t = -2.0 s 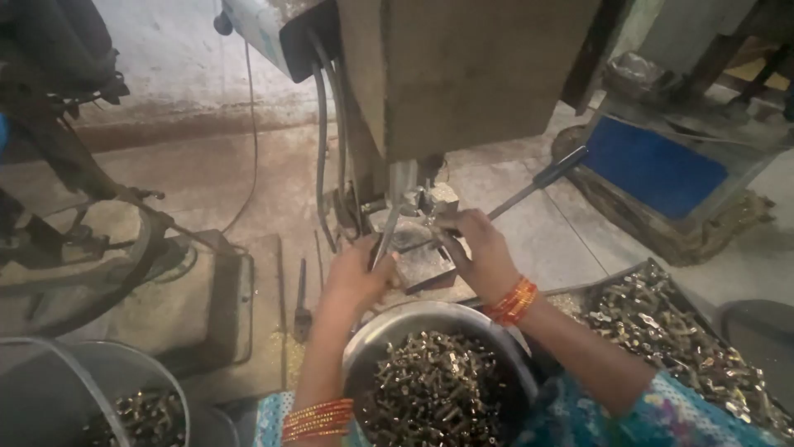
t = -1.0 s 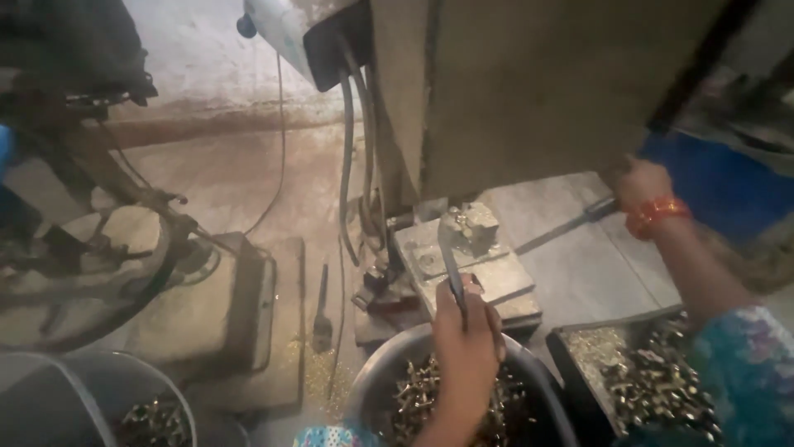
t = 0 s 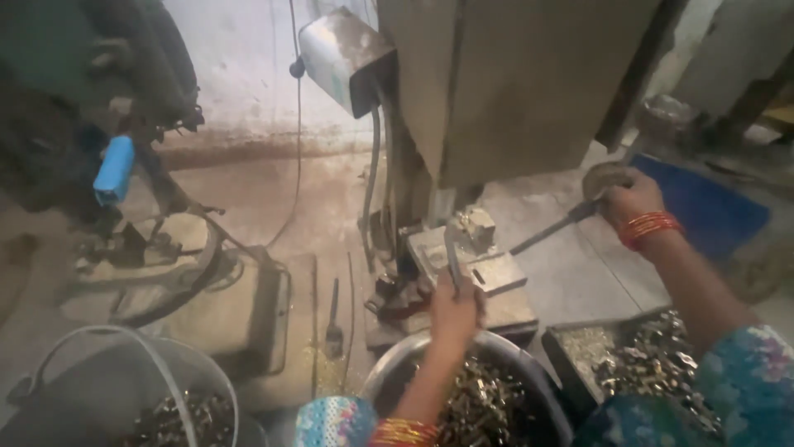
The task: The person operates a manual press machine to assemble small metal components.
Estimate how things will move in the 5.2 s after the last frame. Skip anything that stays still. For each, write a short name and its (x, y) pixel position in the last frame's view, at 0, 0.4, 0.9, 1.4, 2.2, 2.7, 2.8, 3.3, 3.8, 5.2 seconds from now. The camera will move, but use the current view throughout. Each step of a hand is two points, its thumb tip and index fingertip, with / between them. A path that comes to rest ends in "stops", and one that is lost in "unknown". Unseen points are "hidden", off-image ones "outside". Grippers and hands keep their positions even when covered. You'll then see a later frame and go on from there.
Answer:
flat metal clamp lever: (453, 261) (435, 259) (439, 257) (439, 261) (450, 263) (463, 264) (461, 260) (464, 258) (447, 251) (448, 259)
long press lever with dark grip: (571, 217) (573, 224) (573, 224) (573, 224) (573, 224) (570, 224) (570, 228) (566, 244) (588, 217) (586, 217)
small brass component: hidden hidden (607, 348) (499, 263) (471, 230) (469, 221) (469, 221) (469, 221) hidden hidden
left hand: (467, 270)/(472, 283) (442, 277)/(447, 275) (444, 281)/(449, 269) (448, 277)/(454, 276) (459, 283)/(462, 298) (481, 283)/(485, 285) (479, 284)/(483, 283) (480, 279)/(485, 272) (448, 283)/(454, 280) (457, 281)/(457, 287)
right hand: (606, 187)/(601, 173) (606, 385)/(604, 368) (607, 350)/(608, 344) (507, 272)/(503, 254) (483, 245)/(488, 229) (597, 192)/(600, 187) (597, 196)/(605, 200) (596, 229)/(593, 219) (633, 189)/(635, 174) (598, 382)/(597, 379)

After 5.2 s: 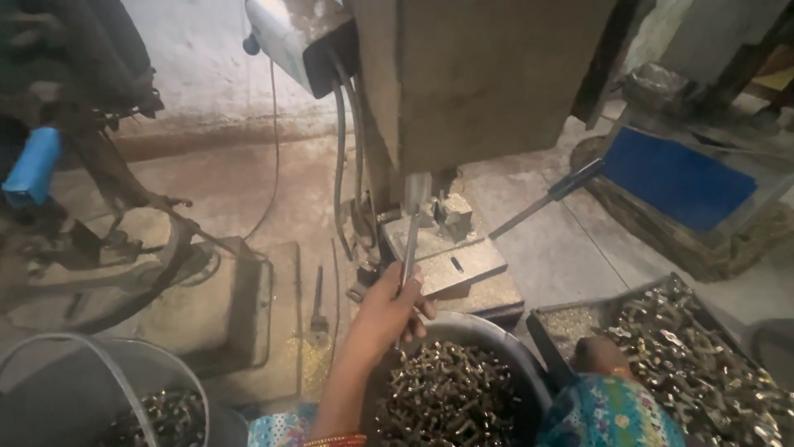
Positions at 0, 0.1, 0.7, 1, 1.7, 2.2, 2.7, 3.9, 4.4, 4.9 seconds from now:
flat metal clamp lever: (409, 250) (411, 248) (409, 248) (409, 249) (407, 245) (399, 252) (399, 256) (429, 261) (418, 253) (420, 252)
long press lever with dark grip: (547, 199) (547, 199) (547, 199) (547, 199) (547, 199) (547, 199) (547, 199) (547, 199) (548, 220) (537, 223)
small brass component: hidden hidden hidden hidden hidden (582, 301) (437, 232) (432, 214) stops
left hand: (418, 273)/(420, 278) (419, 273)/(421, 278) (414, 282)/(417, 273) (413, 276)/(413, 280) (409, 279)/(411, 274) (400, 283)/(403, 273) (401, 283)/(406, 282) (451, 284)/(456, 284) (432, 273)/(437, 259) (437, 275)/(444, 272)
right hand: (576, 359)/(575, 356) (574, 359)/(571, 345) (585, 324)/(585, 322) (573, 343)/(567, 323) (567, 355)/(563, 349) (588, 306)/(595, 303) (445, 254)/(443, 237) (500, 181)/(504, 166) (584, 179)/(586, 177) (570, 194)/(572, 187)

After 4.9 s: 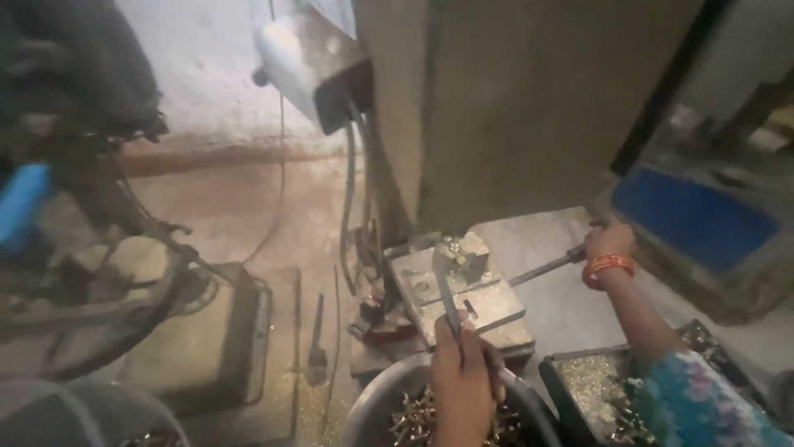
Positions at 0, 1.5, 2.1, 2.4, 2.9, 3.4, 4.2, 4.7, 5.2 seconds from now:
flat metal clamp lever: (447, 298) (432, 296) (433, 295) (437, 296) (436, 301) (430, 304) (451, 308) (446, 304) (446, 298)
long press lever with dark grip: (566, 260) (580, 242) (580, 242) (580, 242) (580, 242) (580, 242) (580, 242) (572, 261) (569, 248)
small brass component: hidden hidden hidden hidden (533, 306) (498, 318) (456, 250) stops
left hand: (465, 327)/(473, 322) (438, 340)/(432, 310) (439, 335)/(431, 312) (443, 335)/(445, 323) (446, 335)/(444, 325) (436, 346)/(433, 325) (472, 335)/(487, 344) (463, 331)/(461, 314) (467, 326)/(471, 317)
right hand: (601, 230)/(604, 222) (645, 423)/(649, 388) (607, 390)/(599, 375) (589, 391)/(595, 386) (542, 303)/(543, 294) (514, 324)/(503, 312) (543, 226)/(551, 184) (603, 225)/(612, 236) (604, 208)/(608, 213)

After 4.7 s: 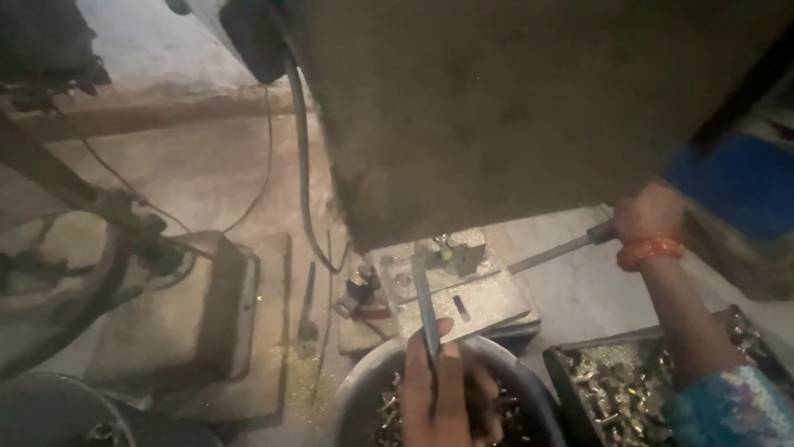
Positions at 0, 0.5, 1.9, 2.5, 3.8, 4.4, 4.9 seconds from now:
flat metal clamp lever: (427, 310) (428, 303) (397, 308) (398, 305) (436, 311) (440, 293) (409, 302)
long press lever with dark grip: (586, 238) (583, 227) (599, 242) (599, 242) (595, 229) (585, 232) (604, 238)
small brass component: hidden hidden (578, 309) (492, 323) (449, 249) (449, 249) hidden
left hand: (446, 346)/(446, 320) (451, 339)/(458, 324) (400, 349)/(412, 330) (398, 347)/(405, 321) (461, 355)/(462, 328) (462, 335)/(467, 321) (408, 343)/(416, 327)
right hand: (625, 199)/(634, 211) (628, 182)/(632, 187) (603, 312)/(587, 303) (514, 326)/(500, 305) (634, 190)/(639, 181) (626, 196)/(625, 197) (691, 222)/(711, 205)

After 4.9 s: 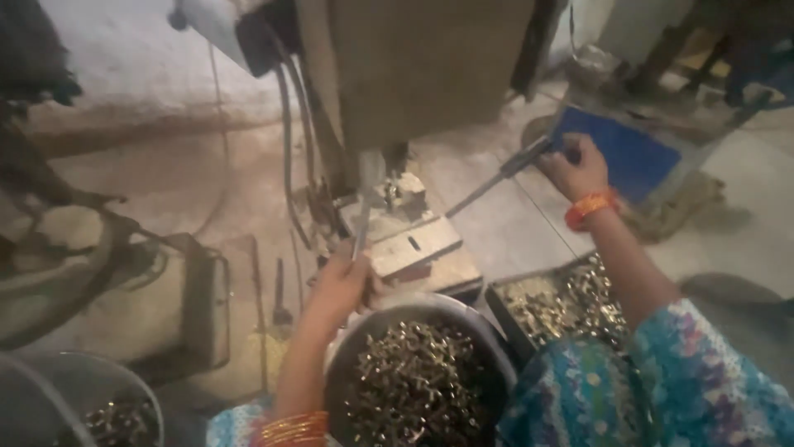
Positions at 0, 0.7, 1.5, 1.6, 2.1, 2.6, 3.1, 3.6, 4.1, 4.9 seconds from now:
flat metal clamp lever: (362, 228) (357, 214) (357, 224) (356, 226) (363, 224) (382, 222) (378, 214) (364, 221) (356, 215) (356, 215)
long press lever with dark grip: (501, 174) (494, 166) (494, 166) (494, 166) (494, 166) (498, 171) (496, 191) (497, 166) (490, 160) (490, 160)
small brass component: hidden hidden (423, 225) (425, 229) (382, 184) (385, 167) (385, 167) hidden hidden hidden
left hand: (365, 257)/(370, 249) (361, 245)/(367, 236) (365, 248)/(370, 243) (363, 250)/(367, 243) (378, 249)/(389, 269) (399, 240)/(419, 255) (395, 236)/(402, 230) (366, 246)/(366, 238) (359, 248)/(362, 236) (359, 239)/(365, 241)
right hand: (554, 154)/(565, 141) (525, 283)/(523, 281) (441, 231)/(426, 217) (441, 236)/(429, 222) (399, 201)/(394, 179) (521, 128)/(523, 121) (520, 165)/(513, 161) (538, 140)/(546, 114) (518, 298)/(520, 294) (451, 205)/(439, 196)

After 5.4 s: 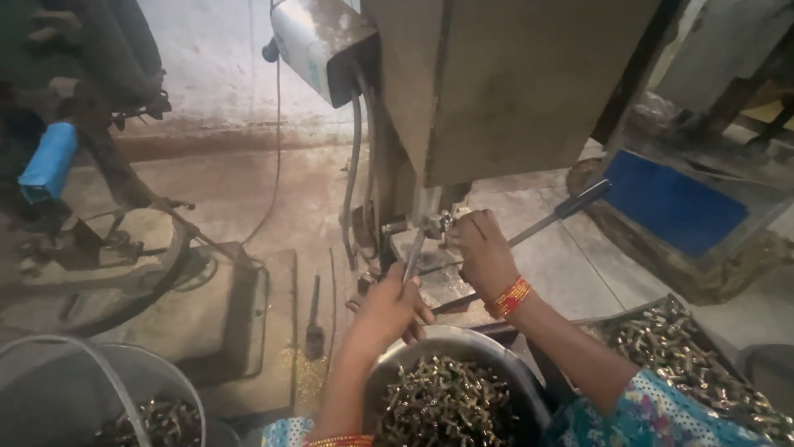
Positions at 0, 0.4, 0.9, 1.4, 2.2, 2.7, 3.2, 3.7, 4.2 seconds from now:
flat metal clamp lever: (413, 255) (441, 266) (441, 257) (434, 260) (407, 255) (412, 251) (416, 254) (411, 258) (420, 256)
long press lever with dark grip: (555, 215) (555, 215) (552, 222) (540, 240) (555, 215) stops
small brass component: hidden hidden hidden hidden hidden hidden (561, 283) (479, 261) (449, 227)
left hand: (416, 281)/(418, 281) (463, 294)/(477, 311) (459, 281)/(456, 265) (453, 289)/(454, 274) (410, 282)/(415, 273) (414, 283)/(417, 285) (412, 286)/(415, 271) (409, 285)/(416, 275) (424, 287)/(424, 281)
right hand: (465, 252)/(450, 237) (458, 233)/(466, 210) (580, 188)/(585, 187) (570, 214)/(572, 201) (583, 329)/(575, 317) (568, 362)/(577, 343) (572, 288)/(567, 278) (488, 280)/(482, 258) (466, 248)/(465, 234)

